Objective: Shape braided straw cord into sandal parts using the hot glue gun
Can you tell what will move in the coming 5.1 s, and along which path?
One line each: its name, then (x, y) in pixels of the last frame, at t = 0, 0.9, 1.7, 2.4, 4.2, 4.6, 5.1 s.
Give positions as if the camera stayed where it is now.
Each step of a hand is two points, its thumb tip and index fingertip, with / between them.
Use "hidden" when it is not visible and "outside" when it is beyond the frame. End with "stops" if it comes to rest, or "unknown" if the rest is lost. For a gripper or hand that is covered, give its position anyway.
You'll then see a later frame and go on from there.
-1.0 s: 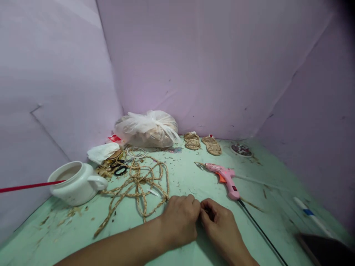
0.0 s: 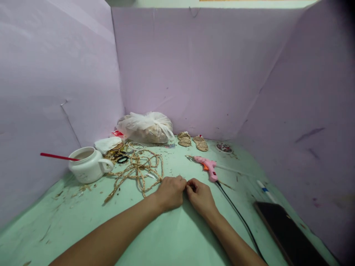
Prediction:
braided straw cord: (138, 171) (138, 169) (137, 173) (140, 162) (135, 164) (138, 163) (138, 163)
small white tape strip: hidden hidden hidden hidden (173, 165) (178, 172) (181, 177)
left hand: (180, 191)/(183, 189) (179, 191)/(181, 189) (179, 193)/(178, 195) (179, 182)/(179, 190) (175, 165)/(174, 169) (179, 173)/(178, 177) (182, 178)/(180, 182)

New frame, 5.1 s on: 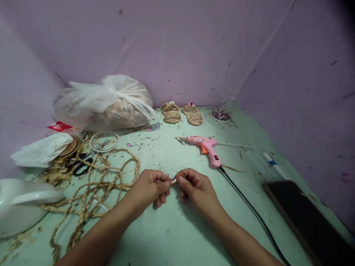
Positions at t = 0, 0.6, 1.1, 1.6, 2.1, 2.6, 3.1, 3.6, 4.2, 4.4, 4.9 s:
left hand: (175, 184)/(173, 189) (171, 182)/(171, 185) (175, 185)/(174, 192) (173, 183)/(171, 188) (173, 183)/(177, 182) (170, 187)/(177, 186) (171, 187)/(177, 188) (171, 186)/(177, 189) (172, 184)/(175, 186) (171, 183)/(174, 188) (172, 184)/(175, 190)
right hand: (177, 177)/(177, 182) (178, 178)/(179, 166) (178, 180)/(180, 167) (179, 179)/(183, 165) (178, 178)/(184, 166) (178, 179)/(183, 168) (177, 181)/(182, 168) (178, 180)/(182, 168) (178, 181)/(182, 169) (177, 183)/(182, 170) (177, 184)/(184, 173)

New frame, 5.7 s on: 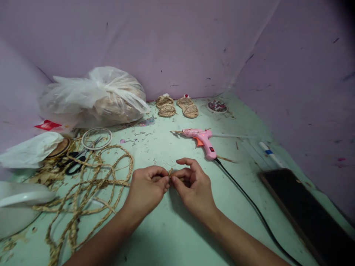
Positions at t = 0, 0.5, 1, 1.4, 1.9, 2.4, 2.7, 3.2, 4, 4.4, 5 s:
right hand: (172, 177)/(176, 164) (172, 178)/(176, 165) (172, 177)/(176, 164) (171, 177)/(175, 164) (171, 176)/(175, 164) (171, 177)/(175, 164) (172, 177)/(175, 164) (171, 177)/(175, 164) (172, 177)/(178, 170) (172, 178)/(180, 173) (170, 180)/(180, 174)

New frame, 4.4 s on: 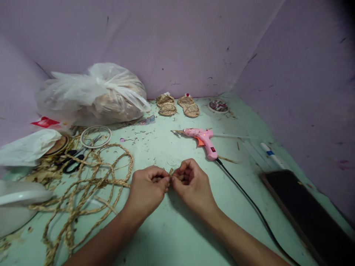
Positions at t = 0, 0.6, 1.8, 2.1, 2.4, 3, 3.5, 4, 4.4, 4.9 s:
left hand: (170, 179)/(171, 181) (167, 179)/(170, 180) (170, 179)/(170, 180) (169, 179)/(169, 179) (169, 178)/(169, 179) (168, 181)/(169, 180) (168, 180)/(168, 179) (170, 181)/(168, 180) (173, 185)/(169, 175) (167, 188)/(167, 196)

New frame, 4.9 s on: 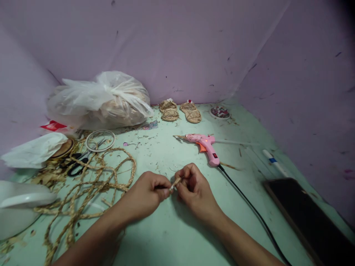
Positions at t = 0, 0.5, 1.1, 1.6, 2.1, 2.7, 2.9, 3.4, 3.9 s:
small white tape strip: (172, 188) (167, 206) (168, 186) (168, 193) (167, 203) (160, 187) stops
left hand: (169, 193)/(169, 202) (159, 207)/(156, 218) (165, 183)/(170, 188) (168, 189)/(172, 198) (158, 209)/(159, 218) (162, 178)/(164, 184) (163, 176)/(165, 183) (166, 188)/(165, 198) (139, 246)/(143, 260)
right hand: (175, 183)/(185, 179) (172, 207)/(182, 200) (173, 182)/(180, 195) (175, 182)/(174, 187) (174, 195)/(170, 203) (179, 196)/(185, 206) (176, 194)/(182, 202) (177, 185)/(169, 174) (200, 163)/(189, 168)

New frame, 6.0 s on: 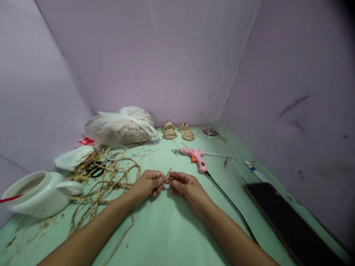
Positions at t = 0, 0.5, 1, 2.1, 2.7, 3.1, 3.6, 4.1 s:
braided straw cord: (104, 189) (120, 201) (119, 204) (119, 196) (131, 165) (124, 177) stops
black-handled scissors: (99, 168) (99, 168) hidden hidden (152, 176) (165, 188) stops
left hand: (169, 178)/(167, 187) (137, 157)/(140, 161) (117, 162)/(114, 158) (108, 161)/(103, 161) (156, 182)/(152, 182) (162, 196)/(165, 198) (159, 199)/(166, 197) (160, 201)/(167, 201)
right hand: (171, 181)/(169, 174) (177, 176)/(174, 174) (184, 171)/(183, 169) (175, 180)/(172, 172) (179, 172)/(176, 169) (172, 177)/(172, 176) (170, 180)/(170, 178) (173, 177)/(172, 178)

